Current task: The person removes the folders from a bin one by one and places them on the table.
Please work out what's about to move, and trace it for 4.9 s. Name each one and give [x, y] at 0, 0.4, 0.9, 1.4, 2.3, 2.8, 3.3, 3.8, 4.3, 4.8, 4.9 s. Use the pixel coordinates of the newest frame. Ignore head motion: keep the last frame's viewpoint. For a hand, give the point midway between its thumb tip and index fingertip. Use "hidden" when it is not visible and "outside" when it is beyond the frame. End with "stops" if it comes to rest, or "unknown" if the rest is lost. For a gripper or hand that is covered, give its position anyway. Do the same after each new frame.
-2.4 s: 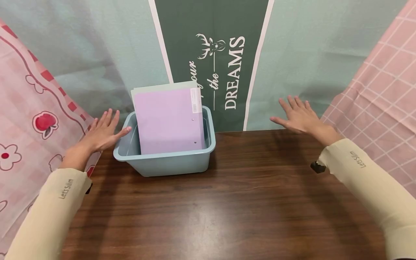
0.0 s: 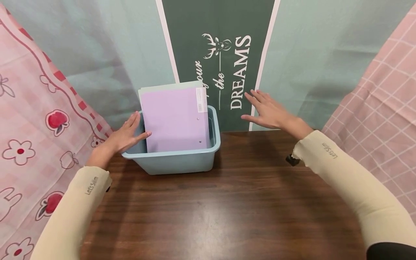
right hand: [249, 104] [240, 106] [227, 107] [218, 107] [206, 107] [202, 107] [198, 107] [193, 110] [195, 111] [199, 110] [200, 110]

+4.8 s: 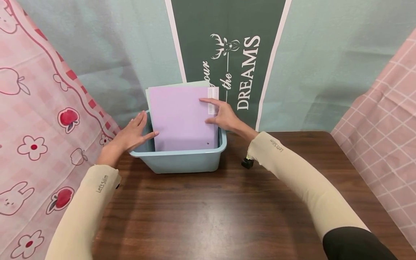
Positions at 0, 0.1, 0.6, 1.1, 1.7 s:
purple folder: [185, 122] [185, 122] [187, 119] [189, 113] [191, 102]
right hand: [206, 110] [206, 110] [210, 107] [213, 100] [221, 90]

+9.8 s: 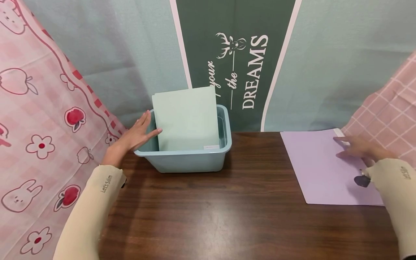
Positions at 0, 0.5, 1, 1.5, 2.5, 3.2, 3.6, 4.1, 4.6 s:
right hand: [346, 147] [344, 144] [343, 136] [336, 131] [321, 123] [308, 122] [301, 122] [291, 120] [282, 118]

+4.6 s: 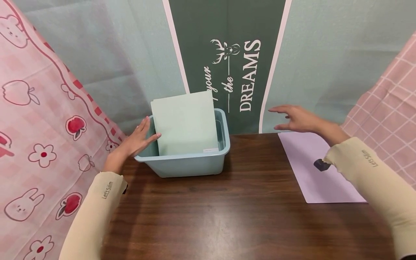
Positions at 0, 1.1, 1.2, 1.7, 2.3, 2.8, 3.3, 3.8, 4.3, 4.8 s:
right hand: [278, 119] [262, 113] [260, 112] [249, 110] [238, 110] [228, 109] [222, 107] [217, 104] [214, 102] [210, 103]

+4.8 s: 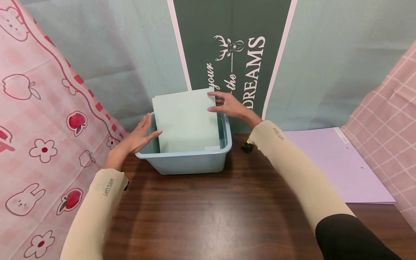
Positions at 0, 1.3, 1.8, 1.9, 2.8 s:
pale green folder: [187, 123] [188, 121] [192, 119] [193, 119] [200, 106]
right hand: [212, 101] [205, 106] [210, 105] [211, 104] [225, 94]

